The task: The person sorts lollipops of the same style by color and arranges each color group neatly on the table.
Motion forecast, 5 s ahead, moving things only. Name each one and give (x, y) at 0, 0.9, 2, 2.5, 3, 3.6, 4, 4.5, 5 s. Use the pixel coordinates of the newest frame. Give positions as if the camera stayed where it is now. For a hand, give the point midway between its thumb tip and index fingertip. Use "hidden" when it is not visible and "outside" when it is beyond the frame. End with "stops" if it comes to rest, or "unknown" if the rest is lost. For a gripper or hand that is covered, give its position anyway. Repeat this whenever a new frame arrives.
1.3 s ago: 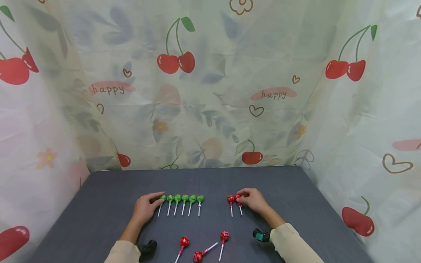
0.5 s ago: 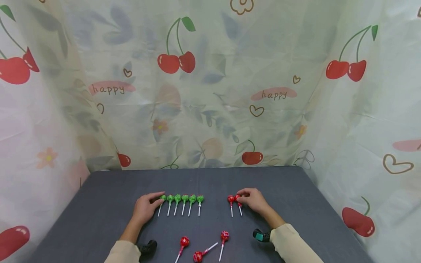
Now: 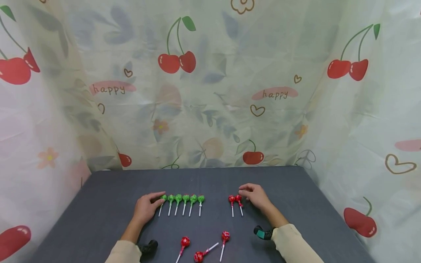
red lollipop: (224, 242) (224, 242) (224, 242) (227, 240) (232, 226) (243, 207) (250, 203) stops
right hand: (238, 188) (225, 203) (219, 230) (223, 230) (227, 218) (236, 199) (243, 196) stops

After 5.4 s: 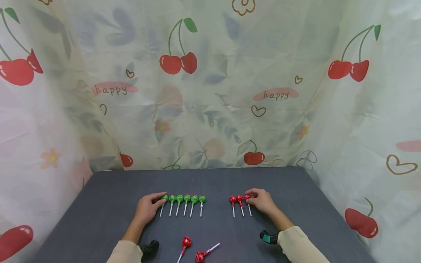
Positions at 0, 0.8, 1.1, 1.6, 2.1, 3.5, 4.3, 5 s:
red lollipop: (205, 254) (205, 254) (205, 254) (205, 254) (205, 254) hidden (209, 257) (233, 224)
right hand: (245, 195) (244, 195) (245, 194) (243, 188) (225, 194) (193, 251) (207, 256) (225, 220)

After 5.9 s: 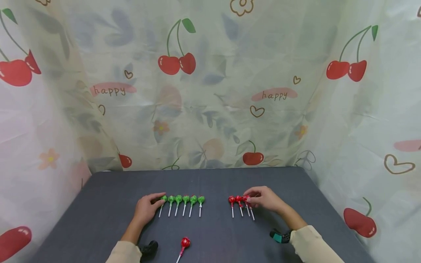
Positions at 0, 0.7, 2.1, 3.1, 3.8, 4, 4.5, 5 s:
right hand: (244, 196) (252, 197) (250, 194) (250, 194) (254, 189) (255, 188) (241, 192) (220, 206)

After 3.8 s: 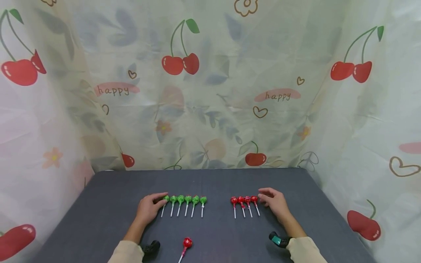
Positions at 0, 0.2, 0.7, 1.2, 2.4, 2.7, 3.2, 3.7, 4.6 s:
red lollipop: (185, 248) (185, 248) (185, 248) (185, 248) (185, 247) (186, 247) (192, 246) (204, 235) (232, 198)
right hand: (257, 190) (258, 189) (243, 193) (223, 207) (185, 238) (187, 239) (193, 238) (205, 227) (229, 190)

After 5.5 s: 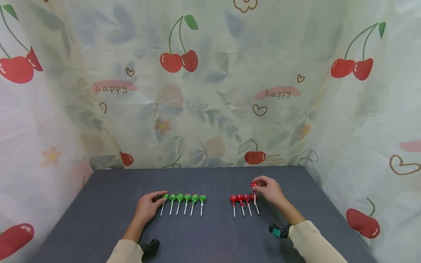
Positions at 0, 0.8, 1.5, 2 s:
red lollipop: (255, 191) (263, 201) (261, 202) hidden
right hand: (252, 183) (258, 193) (257, 193) unknown

